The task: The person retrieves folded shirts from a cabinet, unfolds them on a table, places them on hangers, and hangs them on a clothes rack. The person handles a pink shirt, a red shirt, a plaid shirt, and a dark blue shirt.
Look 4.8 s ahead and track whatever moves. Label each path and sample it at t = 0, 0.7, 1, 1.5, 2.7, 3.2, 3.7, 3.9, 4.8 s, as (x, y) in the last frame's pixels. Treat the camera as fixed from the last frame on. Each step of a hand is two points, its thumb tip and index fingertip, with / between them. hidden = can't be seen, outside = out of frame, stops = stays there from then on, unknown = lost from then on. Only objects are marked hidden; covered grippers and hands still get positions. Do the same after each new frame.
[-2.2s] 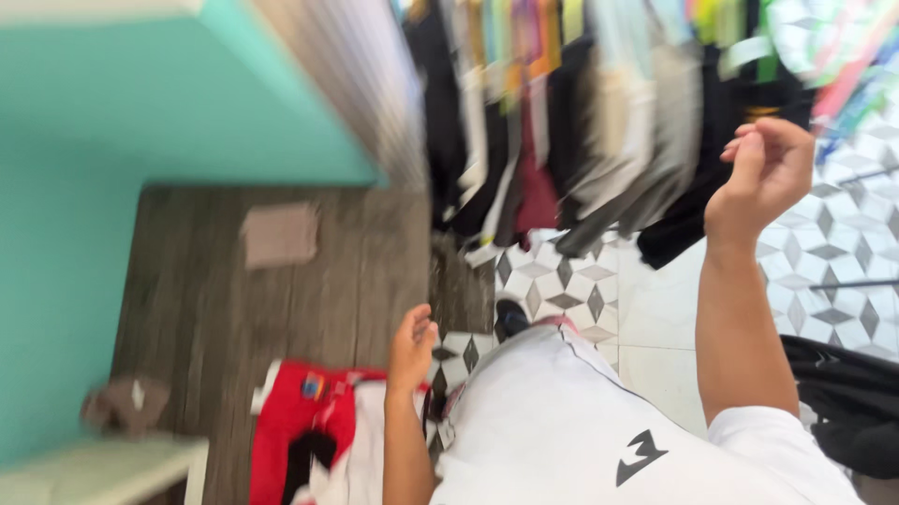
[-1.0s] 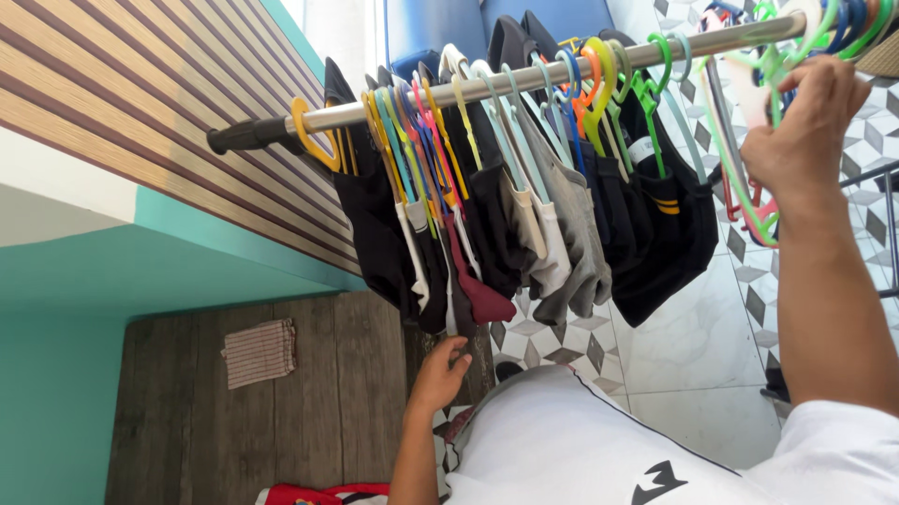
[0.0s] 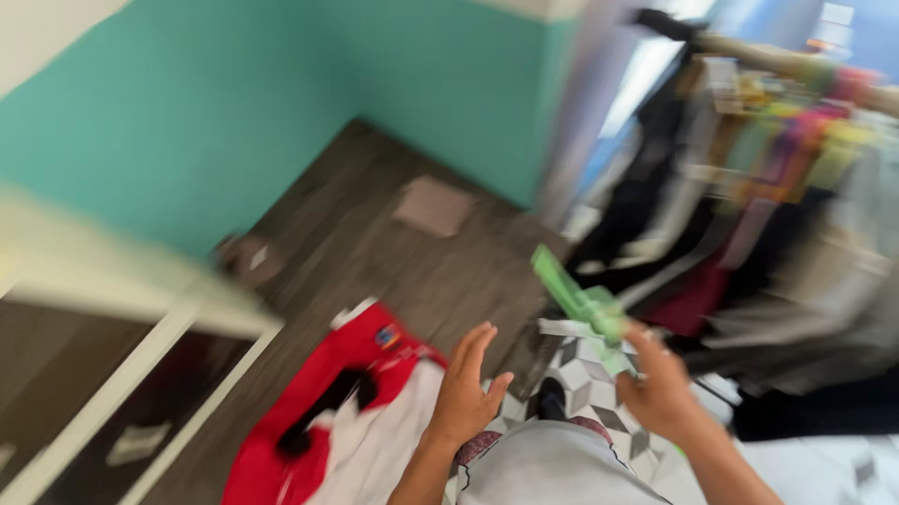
light green plastic hanger: (590, 309) outside outside (275, 441) (277, 472) (289, 468) (277, 480) (279, 491) outside
red and white polo shirt: (351, 421) (351, 421) (345, 436) (354, 445) (350, 470) (328, 473) (314, 480) stops
left hand: (506, 379)/(492, 335) outside outside (242, 484)/(250, 470) outside/(257, 498) (260, 496)/(264, 490) outside/(250, 504) outside outside
right hand: (627, 378)/(621, 333) (342, 486)/(319, 465) (353, 403)/(360, 365) (348, 426)/(347, 381) (343, 425)/(343, 425) (329, 402)/(328, 403) (315, 398)/(319, 390) (289, 427)/(292, 413) (264, 473)/(257, 456)

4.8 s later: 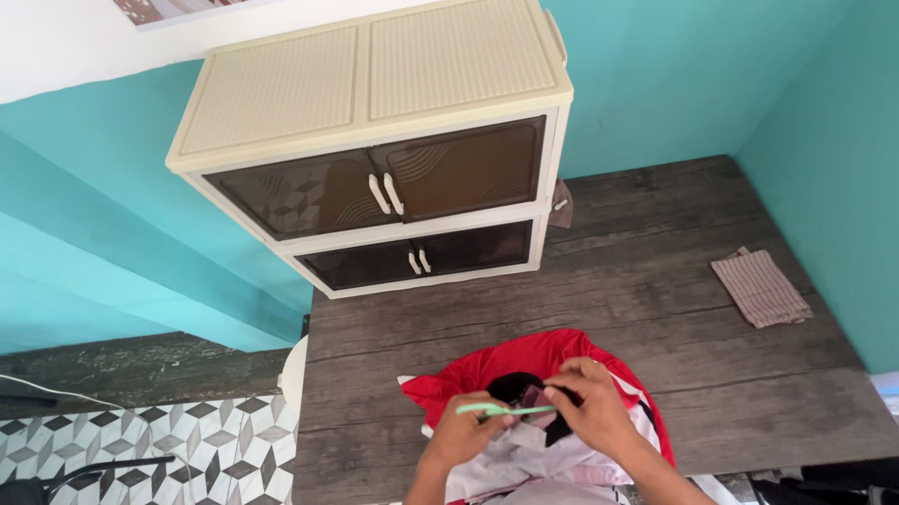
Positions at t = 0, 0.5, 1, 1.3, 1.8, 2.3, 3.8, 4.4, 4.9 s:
light green plastic hanger: (513, 411) (447, 389) (458, 383) (510, 409) (519, 391) (570, 352) (555, 295) (540, 396) (580, 431)
red and white polo shirt: (541, 421) (531, 417) (540, 408) (531, 414) (525, 419) (537, 431) (545, 395) (546, 442) (561, 467)
left hand: (510, 420)/(510, 417) (441, 398)/(443, 396) (454, 392)/(455, 389) (511, 415)/(508, 410) (481, 414)/(474, 386) (433, 382)/(442, 368) (460, 356)/(461, 343) (485, 411)/(492, 391) (515, 427)/(522, 415)
right hand: (552, 395)/(551, 376) (587, 391)/(583, 365) (638, 363)/(643, 340) (594, 407)/(585, 381) (623, 402)/(612, 382) (666, 389)/(658, 366) (632, 329)/(637, 316) (625, 386)/(623, 374) (649, 476)/(655, 448)

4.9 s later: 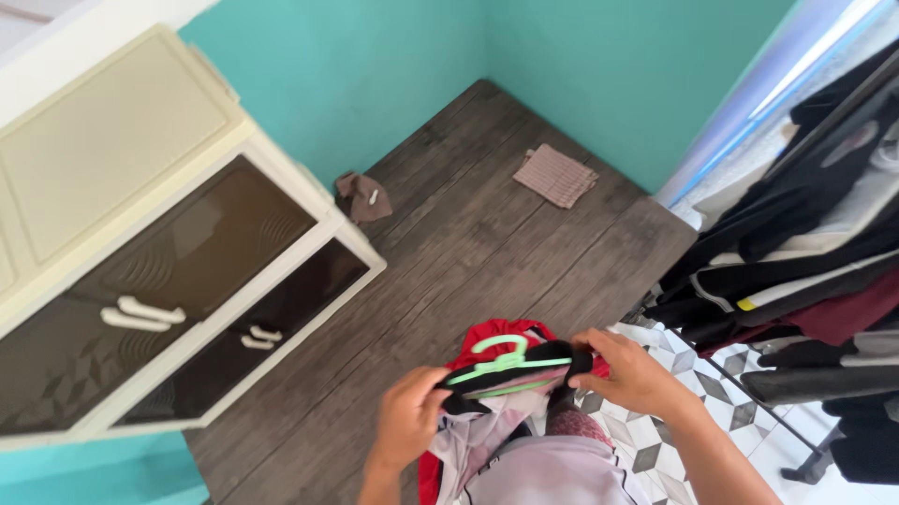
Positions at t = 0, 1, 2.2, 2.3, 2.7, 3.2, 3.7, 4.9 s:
light green plastic hanger: (506, 366) (401, 355) (773, 391) (807, 399) (726, 356) (721, 319) (697, 341) outside
red and white polo shirt: (499, 407) (564, 395) (630, 378) (643, 390) (627, 377) (622, 342) (580, 374) (761, 416)
left hand: (443, 391)/(447, 377) (404, 383)/(398, 349) (744, 392)/(755, 375) (778, 394)/(786, 380) (759, 368)/(755, 360) (738, 407)/(725, 391) (669, 410)/(660, 402) outside
right hand: (579, 379)/(578, 350) (684, 359)/(694, 348) outside outside (755, 411)/(737, 392) (738, 374)/(706, 339) outside outside

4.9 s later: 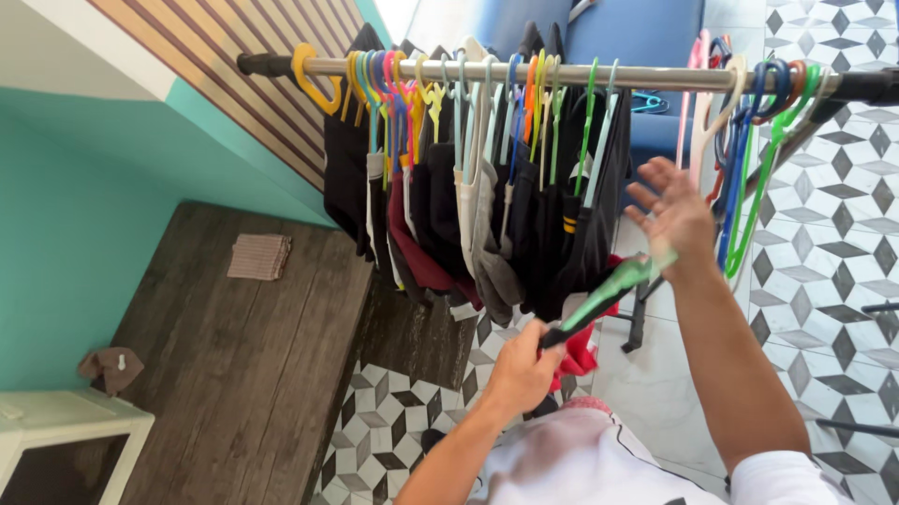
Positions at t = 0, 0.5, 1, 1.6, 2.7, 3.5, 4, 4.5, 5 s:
light green plastic hanger: (611, 290) (618, 178) (636, 126) (655, 127) (708, 106) hidden hidden hidden hidden
red and white polo shirt: (583, 334) (612, 266) (620, 273) (636, 252) (688, 271) (688, 271) hidden hidden hidden
pink and cream plastic hanger: (695, 133) (695, 133) (695, 133) (696, 132) (663, 268) (445, 426) (303, 412) (223, 395) (173, 403)
left hand: (559, 346)/(552, 346) (607, 255)/(597, 261) (647, 208)/(624, 208) (648, 267)/(632, 211) (547, 388)/(547, 358) (406, 467)/(403, 450) outside/(339, 499) outside outside
right hand: (678, 178)/(652, 165) (659, 241)/(659, 212) (665, 259)/(689, 221) (678, 235)/(722, 195) (625, 350)/(636, 323) (516, 450)/(507, 424) (389, 452)/(374, 433) (290, 424)/(286, 412) (241, 418)/(238, 394)

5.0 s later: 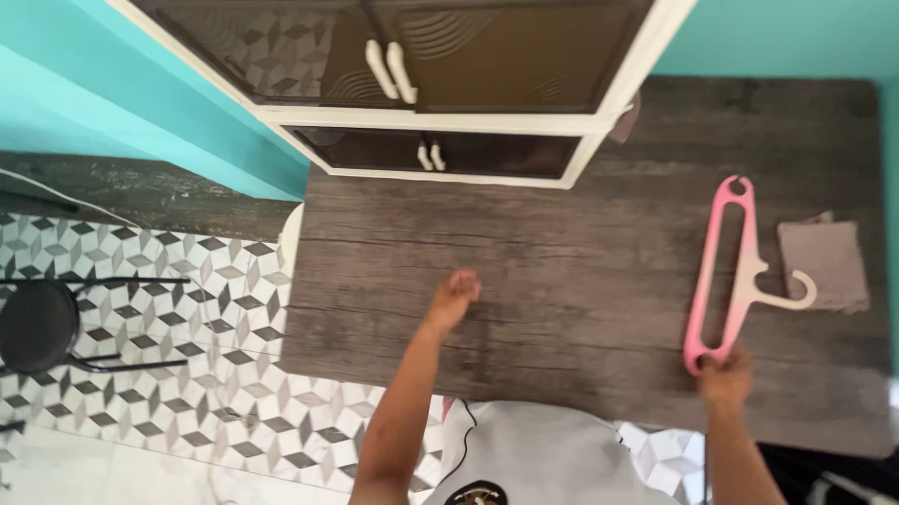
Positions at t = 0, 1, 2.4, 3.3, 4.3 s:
pink and cream plastic hanger: (728, 276) (710, 292) stops
lower-left dark cabinet door: (358, 149) (375, 195) (292, 176) (292, 176) (333, 167)
lower-right dark cabinet door: (503, 154) (503, 154) (503, 154) (503, 154) (514, 221)
orange and navy plaid shirt: hidden (406, 137) (402, 131) (394, 217) (421, 343)
left hand: (477, 289)/(476, 280) (385, 243)/(368, 235) (447, 141)/(437, 126) (452, 288)/(448, 286) (375, 297)/(375, 272)
right hand: (706, 345)/(733, 331) (462, 207)/(480, 177) (508, 234)/(520, 213) (461, 309)/(462, 276) (477, 349)/(494, 307)

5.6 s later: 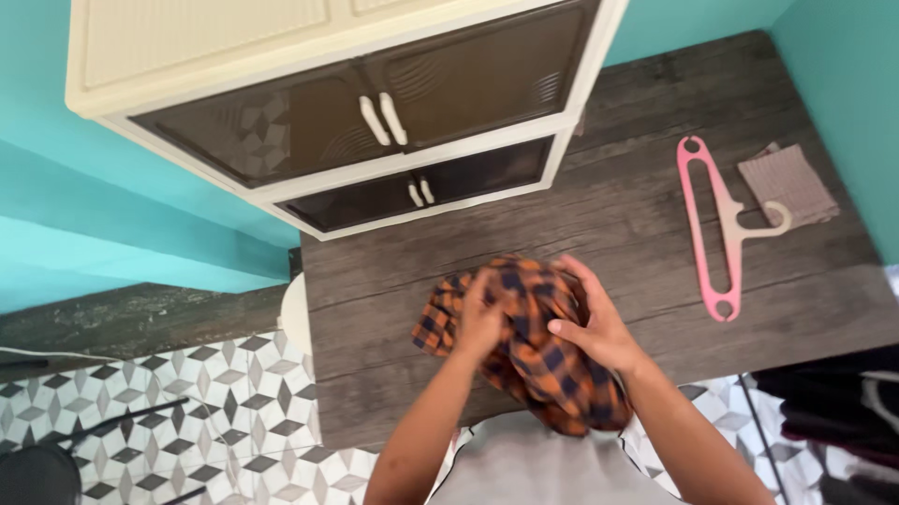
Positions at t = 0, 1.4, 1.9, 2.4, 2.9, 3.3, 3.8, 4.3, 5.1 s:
pink and cream plastic hanger: (714, 229) (714, 229) (714, 229) (714, 229) (714, 229) (714, 229) (714, 229) (688, 219) (692, 219)
orange and navy plaid shirt: (531, 334) (747, 325) (680, 315) (680, 316) (694, 299) (726, 289) (623, 293) (578, 289) (604, 300)
left hand: (516, 297)/(508, 276) (680, 315)/(653, 313) (619, 322)/(598, 321) (633, 318)/(614, 311) (599, 307)/(597, 293) (666, 325)/(635, 318) (559, 301)/(536, 316) (567, 351)/(556, 324) (551, 337)/(544, 327)
right hand: (556, 323)/(563, 266) (895, 265)/outside (760, 245)/(763, 249) (763, 307)/(766, 267) (814, 232)/(832, 217) (854, 203)/(834, 202) (716, 241)/(722, 215) (718, 317)/(748, 273) (750, 301)/(751, 293)

